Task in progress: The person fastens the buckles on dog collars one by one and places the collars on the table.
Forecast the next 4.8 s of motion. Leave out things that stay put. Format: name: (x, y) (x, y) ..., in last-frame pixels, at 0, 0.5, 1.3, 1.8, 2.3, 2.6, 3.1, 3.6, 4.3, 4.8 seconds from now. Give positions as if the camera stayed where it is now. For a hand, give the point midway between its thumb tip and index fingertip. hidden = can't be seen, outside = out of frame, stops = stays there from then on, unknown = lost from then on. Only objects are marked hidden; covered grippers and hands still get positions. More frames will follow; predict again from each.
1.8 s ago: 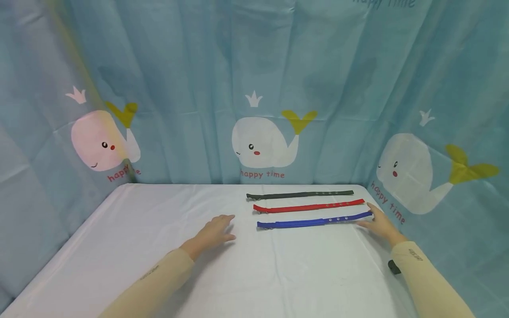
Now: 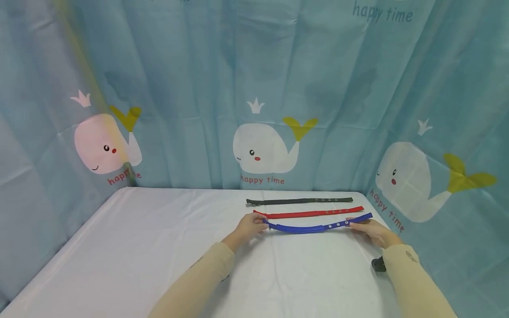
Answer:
blue dog collar: (313, 230) (305, 228) (277, 227) (266, 232) (258, 238) (257, 241) (257, 243) (254, 252) (249, 256) (247, 258)
left hand: (263, 225) (250, 209) (223, 208) (220, 205) (222, 208) (229, 214) (236, 223) (241, 230) (234, 223) (238, 224)
right hand: (351, 224) (334, 213) (302, 205) (287, 208) (277, 210) (266, 222) (260, 228) (259, 233) (257, 232) (255, 235)

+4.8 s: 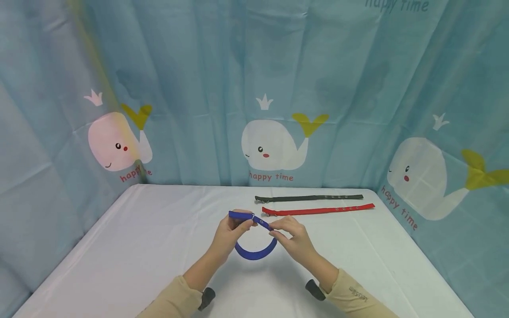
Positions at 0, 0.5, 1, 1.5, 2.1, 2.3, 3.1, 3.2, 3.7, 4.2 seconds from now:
blue dog collar: (257, 255) (252, 260) (255, 264) (258, 263) (256, 266) (256, 265) (254, 250) (252, 247) (249, 232) (251, 229)
left hand: (248, 221) (252, 225) (261, 237) (265, 238) (263, 237) (264, 239) (251, 231) (249, 229) (245, 230) (245, 233)
right hand: (265, 232) (267, 221) (248, 229) (249, 227) (260, 210) (258, 213) (264, 210) (265, 213) (265, 231) (262, 233)

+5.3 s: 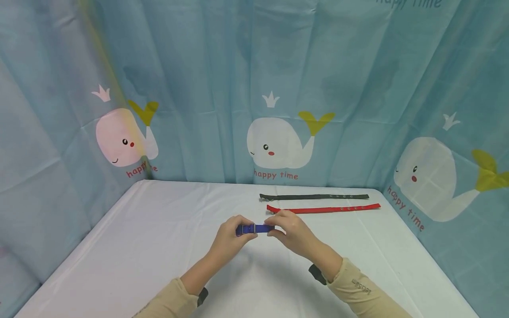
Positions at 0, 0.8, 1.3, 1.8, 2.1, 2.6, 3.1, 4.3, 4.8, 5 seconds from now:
blue dog collar: (255, 230) (250, 236) (249, 243) (249, 255) (250, 259) (248, 256) (253, 264) (257, 265) stops
left hand: (249, 233) (249, 232) (249, 232) (249, 229) (253, 227) (254, 229) (262, 243) (262, 241) (263, 236) (266, 242)
right hand: (261, 233) (256, 235) (260, 233) (260, 229) (257, 233) (259, 223) (251, 234) (256, 214) (259, 208) (257, 208)

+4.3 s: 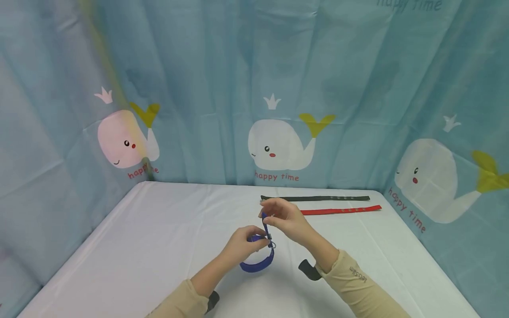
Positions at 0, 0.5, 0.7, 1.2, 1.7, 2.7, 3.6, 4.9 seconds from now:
left hand: (264, 242) (265, 237) (268, 243) (260, 235) (259, 237) (260, 237) (257, 236) (251, 235)
right hand: (257, 215) (261, 209) (259, 209) (263, 204) (263, 207) (256, 216) (254, 227) (263, 234)

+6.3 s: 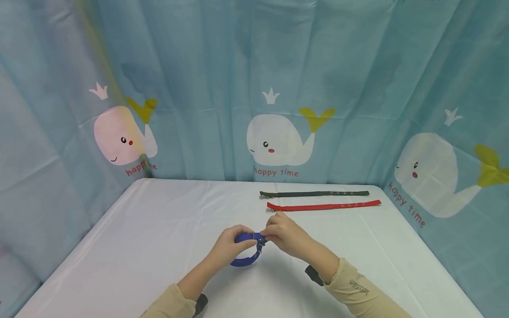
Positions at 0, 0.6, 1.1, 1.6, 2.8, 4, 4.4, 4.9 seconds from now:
blue dog collar: (247, 261) (246, 258) (246, 258) (242, 255) (223, 231) (228, 205) (227, 202) (228, 201)
left hand: (251, 241) (247, 236) (248, 236) (242, 232) (207, 216) (215, 203) (212, 200) (212, 199)
right hand: (258, 240) (257, 232) (251, 234) (247, 234) (227, 227) (232, 202) stops

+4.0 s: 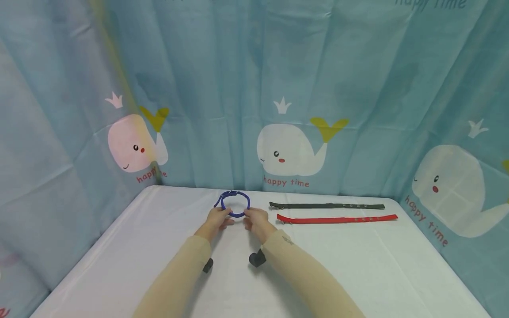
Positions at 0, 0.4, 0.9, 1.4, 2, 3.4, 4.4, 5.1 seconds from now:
left hand: (223, 212) (220, 209) (221, 207) (222, 207) (219, 214) (229, 228) (251, 229) (259, 227)
right hand: (241, 211) (241, 208) (240, 209) (242, 212) (244, 213) (265, 221) (297, 225) (314, 226)

